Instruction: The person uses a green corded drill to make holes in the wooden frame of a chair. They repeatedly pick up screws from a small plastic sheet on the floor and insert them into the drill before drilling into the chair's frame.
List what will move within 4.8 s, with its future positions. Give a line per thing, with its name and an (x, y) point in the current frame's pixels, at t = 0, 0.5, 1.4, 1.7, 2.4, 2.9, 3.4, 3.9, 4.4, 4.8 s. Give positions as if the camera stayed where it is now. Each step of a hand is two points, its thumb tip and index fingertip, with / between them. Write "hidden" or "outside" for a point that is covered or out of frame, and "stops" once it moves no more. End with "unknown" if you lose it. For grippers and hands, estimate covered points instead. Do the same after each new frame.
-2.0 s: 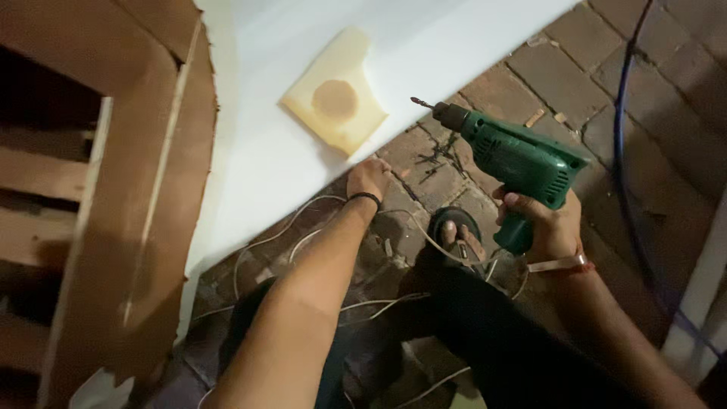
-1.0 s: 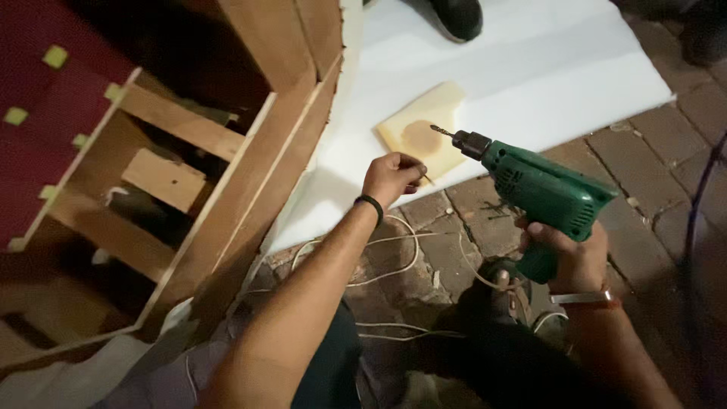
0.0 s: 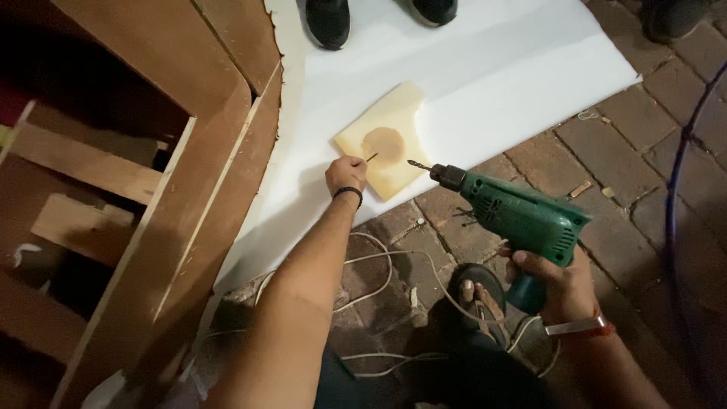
green corded drill: (519, 216) (502, 208) (404, 174) (353, 150) (30, 139) outside outside outside (26, 137) (54, 131)
black screw: (370, 158) (369, 163) (261, 142) (192, 143) hidden hidden hidden hidden hidden hidden
left hand: (363, 162)/(362, 163) (364, 169)/(360, 173) (267, 145)/(279, 144) (199, 146)/(213, 143) (104, 159)/(95, 148) (120, 160)/(103, 147) outside outside outside outside
right hand: (518, 255)/(520, 229) (502, 247)/(507, 222) (410, 216)/(408, 193) (369, 194)/(369, 170) (80, 158)/(46, 96) (47, 138)/(21, 95) (14, 97)/(1, 71) (58, 101)/(54, 83) (96, 127)/(96, 115) (115, 120)/(117, 111)

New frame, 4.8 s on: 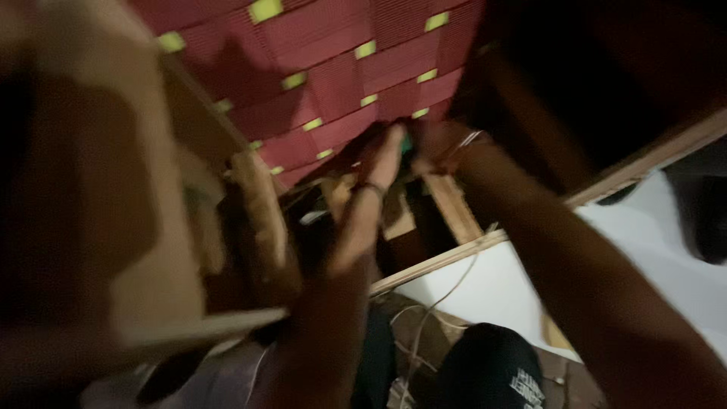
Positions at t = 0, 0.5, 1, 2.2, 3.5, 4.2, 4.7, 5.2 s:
green corded drill: (403, 150) (416, 166) outside outside outside outside outside outside
black screw: hidden hidden hidden hidden outside (543, 331) (547, 329) (549, 329)
left hand: (393, 122)/(388, 125) (420, 142)/(405, 156) (520, 313)/(516, 313) (541, 399)/(535, 389) outside/(540, 405) (536, 328)/(532, 319) (538, 331)/(538, 326) (542, 333)/(539, 327)
right hand: (429, 162)/(430, 153) (432, 190)/(437, 179) outside outside outside outside outside outside

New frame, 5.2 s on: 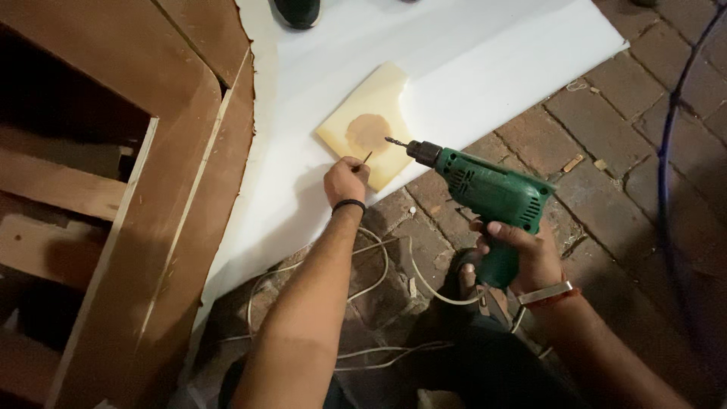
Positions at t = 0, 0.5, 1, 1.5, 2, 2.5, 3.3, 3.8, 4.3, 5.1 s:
green corded drill: (492, 190) (495, 193) (491, 196) (471, 175) (340, 153) (125, 146) outside outside outside outside
black screw: (366, 158) (367, 160) (369, 158) (348, 145) (177, 151) hidden hidden hidden hidden hidden
left hand: (365, 167)/(359, 165) (364, 171)/(361, 171) (366, 165)/(361, 167) (347, 157)/(351, 157) (184, 149)/(201, 146) (51, 193)/(70, 183) (101, 202)/(100, 187) outside outside outside
right hand: (490, 227)/(489, 199) (491, 227)/(489, 203) (490, 231)/(487, 205) (469, 213)/(463, 191) (352, 210)/(348, 165) (179, 196)/(164, 145) outside outside outside (36, 190)/(45, 165)

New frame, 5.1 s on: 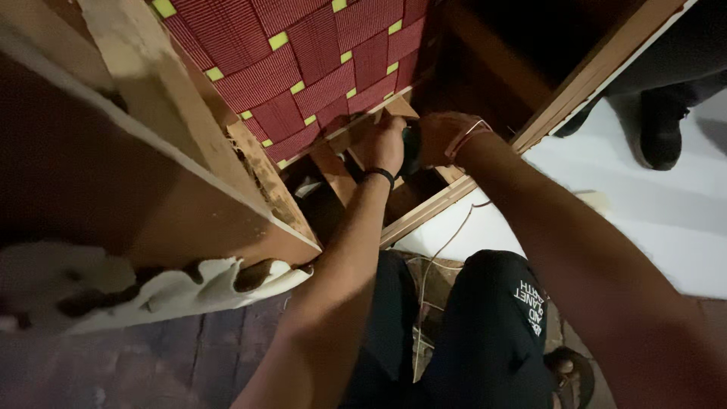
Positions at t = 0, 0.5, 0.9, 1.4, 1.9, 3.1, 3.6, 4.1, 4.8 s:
green corded drill: (410, 144) (408, 146) (420, 162) (438, 184) (449, 188) (430, 176) (429, 209) (418, 232) (435, 244)
left hand: (398, 118)/(398, 133) (397, 122)/(396, 131) (420, 135)/(430, 139) (450, 162)/(454, 168) (461, 168)/(462, 169) (441, 162)/(430, 152) (457, 203)/(412, 169) (430, 226)/(414, 190) (433, 251)/(421, 213)
right hand: (427, 165)/(432, 154) (427, 170)/(428, 153) (420, 185)/(436, 181) (433, 211)/(440, 205) (446, 211)/(450, 189) (428, 194)/(432, 168) (428, 229)/(440, 202) (582, 304)/(588, 301) (565, 310)/(569, 307)

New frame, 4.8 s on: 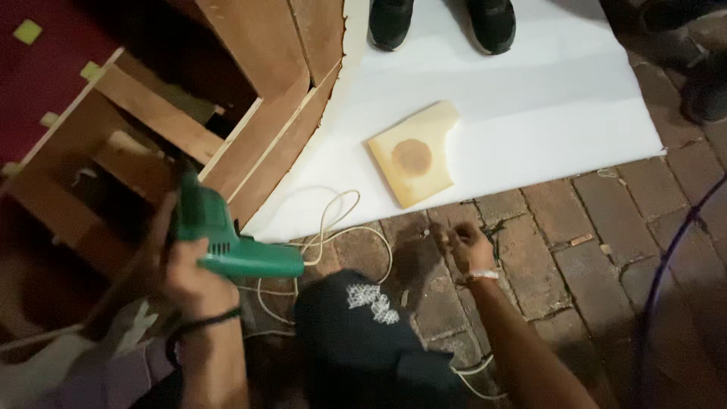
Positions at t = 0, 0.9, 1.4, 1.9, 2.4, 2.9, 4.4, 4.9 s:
green corded drill: (210, 233) (336, 236) (342, 245) (343, 229) (323, 226) (319, 222) (264, 231) (261, 242)
black screw: (452, 233) (427, 145) (425, 142) (435, 131) (369, 103) (359, 105) (176, 82) (151, 102)
left hand: (200, 245)/(178, 200) (318, 262)/(321, 217) (326, 264)/(335, 222) (324, 250)/(333, 205) (294, 256)/(307, 207) (290, 253)/(303, 206) (196, 159)/(171, 138) (198, 152)/(152, 114)
right hand: (451, 232)/(456, 227) (435, 149)/(437, 147) (436, 143)/(436, 145) (437, 145)/(428, 140) (370, 108)/(363, 117) (361, 109)/(353, 118) (195, 89)/(186, 106) (210, 123)/(201, 123)

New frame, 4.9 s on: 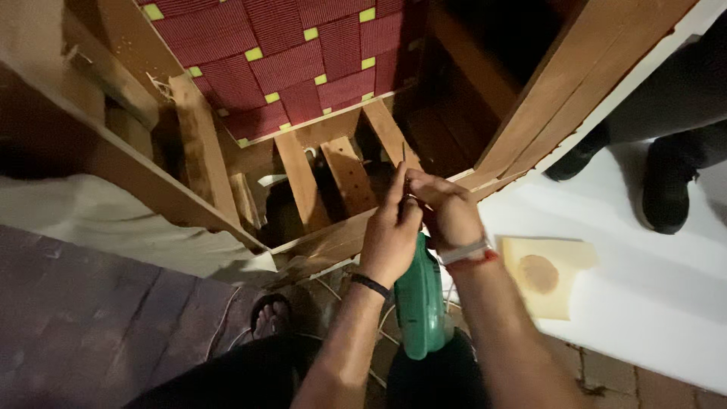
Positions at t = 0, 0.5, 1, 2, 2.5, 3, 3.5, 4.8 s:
green corded drill: (418, 298) (393, 223) (409, 173) (348, 105) (346, 118) (349, 130) (345, 123) (488, 308)
black screw: (403, 153) (337, 156) hidden hidden hidden hidden hidden (363, 194)
left hand: (416, 204)/(400, 162) (349, 173)/(351, 165) (371, 161)/(384, 153) (337, 49)/(337, 80) (334, 80)/(332, 110) (337, 96)/(335, 126) (332, 100)/(333, 127) (511, 317)/(493, 301)
right hand: (429, 186)/(418, 181) (413, 264)/(415, 216) (432, 204)/(460, 203) (368, 104)/(380, 109) (361, 116)/(373, 118) (359, 129)/(371, 131) (357, 130)/(369, 131) outside/(578, 406)

